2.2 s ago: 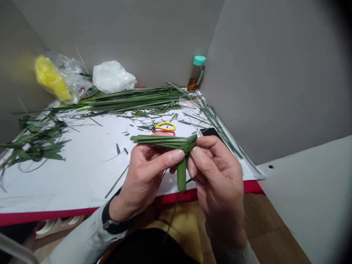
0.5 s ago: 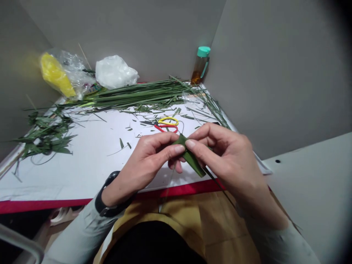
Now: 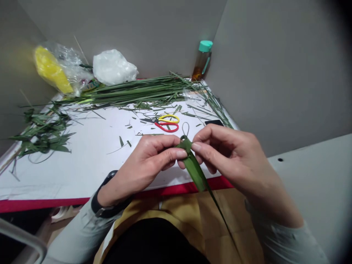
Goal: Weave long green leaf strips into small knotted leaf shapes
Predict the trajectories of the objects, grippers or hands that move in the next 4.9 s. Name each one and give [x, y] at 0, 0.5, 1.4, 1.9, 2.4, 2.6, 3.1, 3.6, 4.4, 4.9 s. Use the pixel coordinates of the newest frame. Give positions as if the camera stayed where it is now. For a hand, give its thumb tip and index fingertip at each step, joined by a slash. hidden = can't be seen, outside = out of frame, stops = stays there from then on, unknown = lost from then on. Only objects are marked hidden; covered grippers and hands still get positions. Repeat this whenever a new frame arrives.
woven green leaf figure: [186, 148] [182, 146] [177, 145] [170, 142] [170, 144] [172, 144] [177, 150] [179, 154] stops
left hand: [191, 152]/[188, 165] [187, 149]/[183, 162] [188, 146]/[177, 158] [177, 144]/[173, 153] [177, 146]/[170, 155] [178, 148]/[170, 159] [180, 151]/[174, 164] [182, 153]/[176, 168] [182, 146]/[176, 165] [183, 150]/[179, 167]
right hand: [191, 143]/[194, 153] [199, 144]/[201, 148] [188, 130]/[185, 122] [188, 88]/[186, 97] [246, 99]/[245, 63] [211, 133]/[200, 119] [185, 144]/[182, 147] [193, 153]/[192, 161] [190, 154]/[192, 161] [182, 145]/[198, 161]

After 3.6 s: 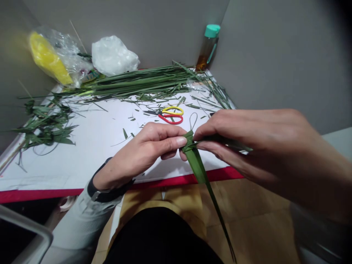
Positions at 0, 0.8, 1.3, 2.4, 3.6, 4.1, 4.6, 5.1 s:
woven green leaf figure: [189, 142] [187, 141] [189, 143] [187, 145] [181, 150] [177, 163] [180, 145] [190, 146]
left hand: [192, 142]/[186, 157] [192, 134]/[186, 153] [192, 139]/[188, 156] [189, 144]/[182, 158] [184, 143]/[177, 156] [179, 147]/[177, 158] [185, 138]/[180, 151] [193, 140]/[184, 153]
right hand: [205, 141]/[202, 150] [201, 142]/[202, 150] [194, 132]/[209, 149] [215, 124]/[203, 131] [201, 159]/[179, 170] [187, 164]/[197, 176] [179, 135]/[186, 136] [192, 133]/[196, 133]

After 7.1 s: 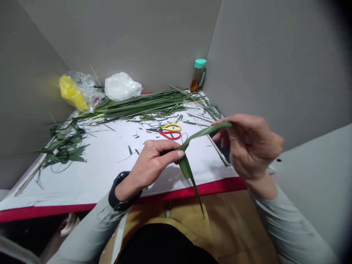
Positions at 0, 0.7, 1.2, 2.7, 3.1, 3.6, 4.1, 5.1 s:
woven green leaf figure: [183, 156] [182, 157] [182, 154] [193, 152] [189, 152] [184, 147] [182, 147] [187, 150]
left hand: [186, 153]/[180, 164] [187, 158]/[185, 168] [187, 156]/[187, 167] [193, 160]/[192, 165] [193, 157]/[192, 165] [185, 148]/[189, 149] [184, 148]/[186, 148] [190, 151]/[192, 152]
right hand: [229, 126]/[221, 121] [187, 151]/[200, 170] [186, 159]/[187, 158] [193, 134]/[208, 159] [194, 143]/[209, 158] [188, 152]/[198, 160] [199, 165]/[203, 173] [198, 152]/[198, 159]

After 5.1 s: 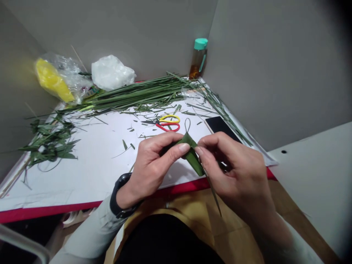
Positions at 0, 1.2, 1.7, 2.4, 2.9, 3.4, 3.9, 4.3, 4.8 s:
woven green leaf figure: [189, 145] [193, 153] [189, 157] [192, 152] [193, 158] [193, 162] [192, 162] [191, 159] [189, 162]
left hand: [191, 147]/[194, 148] [205, 163]/[205, 143] [194, 160]/[194, 153] [194, 155]/[194, 154] [191, 153]/[192, 150] [190, 158]/[193, 154] [189, 160]/[192, 154] [189, 158]/[190, 153] [193, 149]/[191, 150]
right hand: [201, 148]/[201, 156] [207, 156]/[207, 166] [200, 163]/[198, 172] [197, 158]/[197, 166] [196, 160]/[205, 174] [198, 164]/[206, 180] [192, 164]/[214, 180] [193, 162]/[213, 175] [193, 158]/[209, 177]

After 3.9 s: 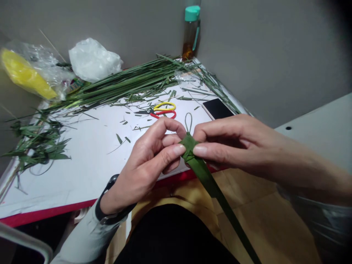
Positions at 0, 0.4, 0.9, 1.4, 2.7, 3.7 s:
woven green leaf figure: [189, 148] [188, 145] [186, 148] [188, 152] [170, 130] [148, 145]
left hand: [186, 145]/[189, 139] [186, 144]/[186, 138] [190, 133]/[187, 135] [195, 132]/[186, 138] [176, 133]/[166, 124] [147, 142]/[149, 150]
right hand: [190, 150]/[216, 165] [191, 148]/[214, 159] [191, 144]/[209, 162] [193, 148]/[205, 164] [247, 130]/[236, 119] [167, 140]/[168, 149]

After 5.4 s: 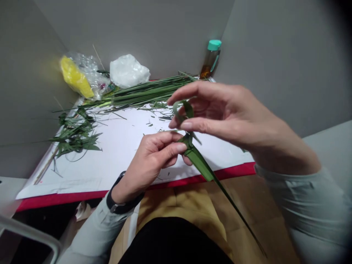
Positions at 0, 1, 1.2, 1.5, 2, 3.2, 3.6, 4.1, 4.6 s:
woven green leaf figure: [188, 144] [214, 141] [222, 147] [223, 150] [213, 150] [212, 156] [217, 164] [216, 169] [215, 144]
left hand: [194, 144]/[192, 146] [218, 140]/[212, 147] [228, 143]/[223, 152] [229, 148]/[224, 151] [219, 145]/[214, 149] [207, 149]/[209, 150] [205, 147]/[205, 150] [202, 150]/[206, 145] [220, 142]/[211, 148]

